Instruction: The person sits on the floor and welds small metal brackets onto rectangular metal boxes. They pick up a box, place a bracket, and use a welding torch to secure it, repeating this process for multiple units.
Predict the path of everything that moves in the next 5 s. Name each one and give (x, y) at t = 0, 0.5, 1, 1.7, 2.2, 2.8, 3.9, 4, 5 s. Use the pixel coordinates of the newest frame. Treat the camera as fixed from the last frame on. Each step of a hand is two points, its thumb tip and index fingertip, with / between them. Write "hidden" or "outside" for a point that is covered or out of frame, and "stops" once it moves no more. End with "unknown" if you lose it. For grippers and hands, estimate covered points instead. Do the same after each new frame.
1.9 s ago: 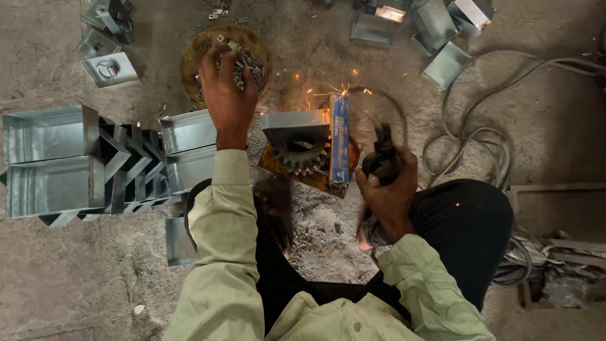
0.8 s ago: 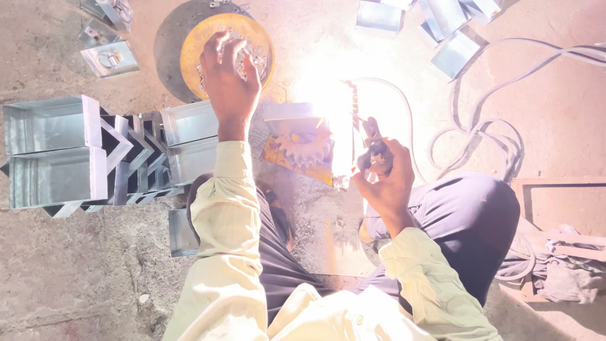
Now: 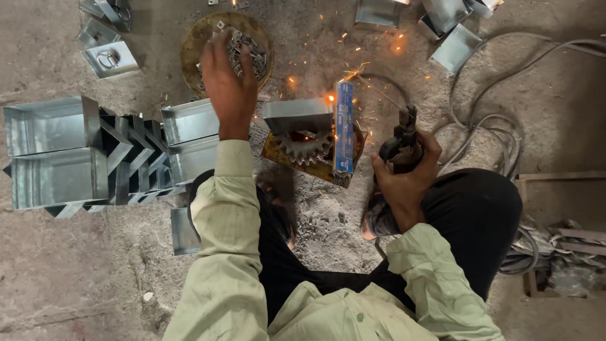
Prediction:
black welding electrode holder: (402, 145) (399, 146) (388, 148) (377, 149) (374, 147) (377, 145) (396, 149) (403, 152) (379, 144)
rectangular galvanized metal box: (298, 116) (299, 117) (297, 99) stops
left hand: (245, 49)/(229, 31) (301, 120)/(299, 103) (293, 101)/(293, 100) (293, 101)/(297, 105) stops
right hand: (374, 154)/(420, 131) (370, 155)/(415, 131) (362, 161)/(402, 134) (357, 164)/(387, 134) (355, 162)/(384, 132) (356, 161)/(388, 132) (381, 148)/(414, 130) (398, 143)/(418, 135) (359, 161)/(390, 132)

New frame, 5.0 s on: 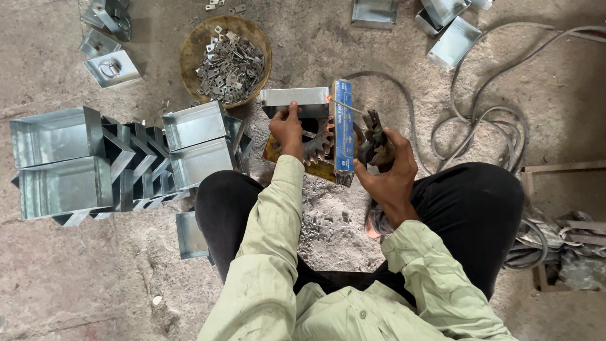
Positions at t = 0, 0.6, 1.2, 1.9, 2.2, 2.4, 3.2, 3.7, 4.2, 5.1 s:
black welding electrode holder: (376, 142) (383, 140) (377, 139) (395, 139) (397, 140) (399, 143) (383, 147) (378, 145) (388, 146) (381, 138)
rectangular galvanized metal box: (294, 100) (297, 98) (296, 99) (294, 103) (291, 111) (293, 110) (309, 123) (306, 125) (306, 122) (305, 116)
left hand: (294, 102)/(296, 106) (296, 102)/(298, 107) (296, 99)/(298, 104) (292, 104)/(288, 105) (301, 111)/(296, 110) (305, 128)/(308, 121) (305, 117)/(306, 103) (283, 102)/(282, 91) (274, 102)/(270, 80) (260, 80)/(256, 62)
right hand: (357, 159)/(386, 129) (360, 158)/(387, 128) (359, 157)/(387, 126) (369, 150)/(406, 120) (373, 154)/(412, 124) (373, 156)/(415, 127) (366, 164)/(398, 130) (360, 161)/(389, 129) (368, 160)/(388, 132) (361, 153)/(391, 122)

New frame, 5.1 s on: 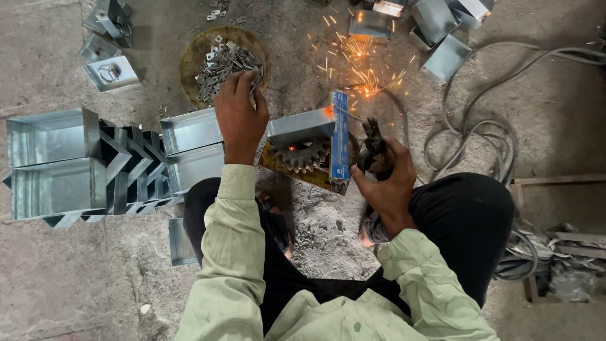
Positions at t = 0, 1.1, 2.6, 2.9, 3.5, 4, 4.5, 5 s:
black welding electrode holder: (374, 152) (376, 151) (401, 159) (386, 154) (374, 151) (375, 150) (382, 149) (382, 150)
left hand: (257, 91)/(254, 73) (256, 89)/(253, 71) (289, 129)/(290, 118) (287, 115)/(286, 102) (270, 98)/(268, 81) (273, 98)/(269, 79) (269, 95)/(263, 74) (306, 122)/(297, 93)
right hand: (354, 166)/(384, 136) (356, 165)/(389, 138) (402, 144)/(402, 145) (364, 165)/(399, 140) (353, 164)/(383, 136) (355, 165)/(380, 139) (359, 161)/(390, 134) (360, 162)/(392, 134)

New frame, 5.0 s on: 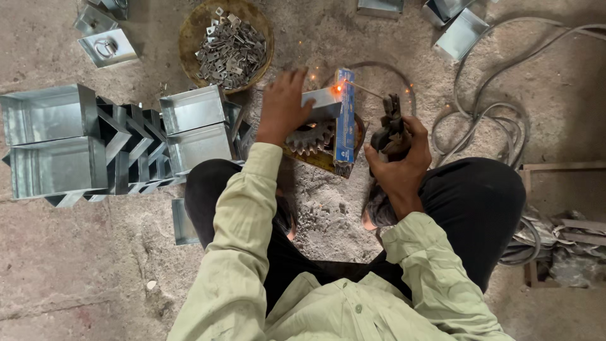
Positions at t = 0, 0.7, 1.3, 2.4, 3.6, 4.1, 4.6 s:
black welding electrode holder: (391, 133) (397, 129) (371, 139) (371, 141) (420, 130) (421, 138) (407, 136)
rectangular galvanized metal box: (309, 106) (292, 83) (293, 92) (295, 93) (306, 92) outside hidden
rectangular galvanized metal box: (187, 221) (187, 221) (187, 221) (187, 221) (187, 221) (187, 221) (189, 233)
left hand: (311, 102)/(302, 70) (290, 83)/(282, 79) (288, 94)/(293, 97) (290, 95)/(294, 98) (302, 89)/(302, 88) outside (203, 244)/(191, 239)
right hand: (367, 145)/(402, 116) (372, 142)/(412, 112) (354, 155)/(384, 124) (354, 157)/(383, 125) (391, 141)/(436, 116) (398, 141)/(441, 121) (391, 144)/(425, 123)

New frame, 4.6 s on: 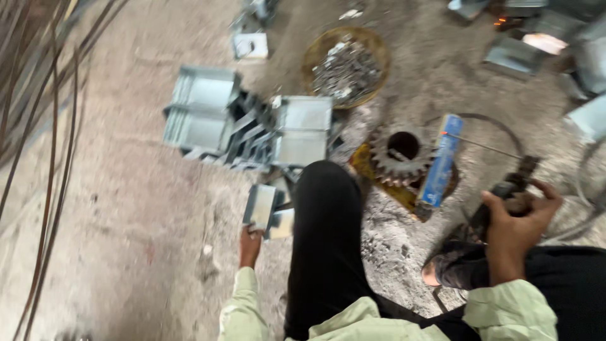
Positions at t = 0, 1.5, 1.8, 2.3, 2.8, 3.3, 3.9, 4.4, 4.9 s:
black welding electrode holder: (507, 194) (499, 185) (502, 187) (484, 181) (469, 176) (473, 172) (467, 170) (469, 171) (482, 173)
rectangular galvanized metal box: (259, 209) (197, 72) (393, 102) (399, 133) (402, 129) (405, 122) stops
left hand: (264, 225)/(256, 216) (241, 107)/(172, 96) (373, 124)/(373, 97) (384, 143)/(400, 112) (392, 127)/(396, 91) (383, 78)/(382, 53) (375, 71)/(375, 49) (378, 70)/(379, 48) (382, 71)/(376, 57)
right hand: (484, 196)/(533, 187) (475, 186)/(526, 178) (478, 186)/(529, 181) (453, 186)/(506, 172) (440, 184)/(489, 167) (442, 179)/(491, 162) (439, 178)/(487, 162) (442, 180)/(485, 163) (449, 177)/(503, 164)

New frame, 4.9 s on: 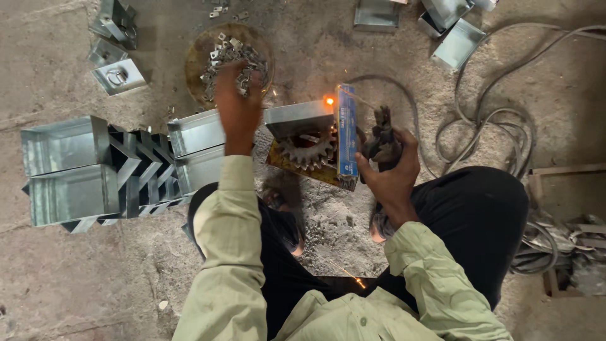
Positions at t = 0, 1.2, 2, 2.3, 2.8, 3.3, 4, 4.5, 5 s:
black welding electrode holder: (382, 141) (371, 144) (368, 145) (367, 145) (374, 144) (377, 141) (364, 144) (369, 144) (382, 142)
rectangular galvanized metal box: (299, 118) (297, 103) stops
left hand: (257, 73)/(245, 61) (294, 107)/(297, 107) stops
right hand: (357, 155)/(394, 128) (351, 160)/(383, 131) (351, 162)/(379, 132) (350, 162)/(378, 132) (354, 160)/(385, 131) (359, 156)/(390, 129) (349, 161)/(374, 132) (352, 160)/(375, 131) (360, 156)/(393, 128)

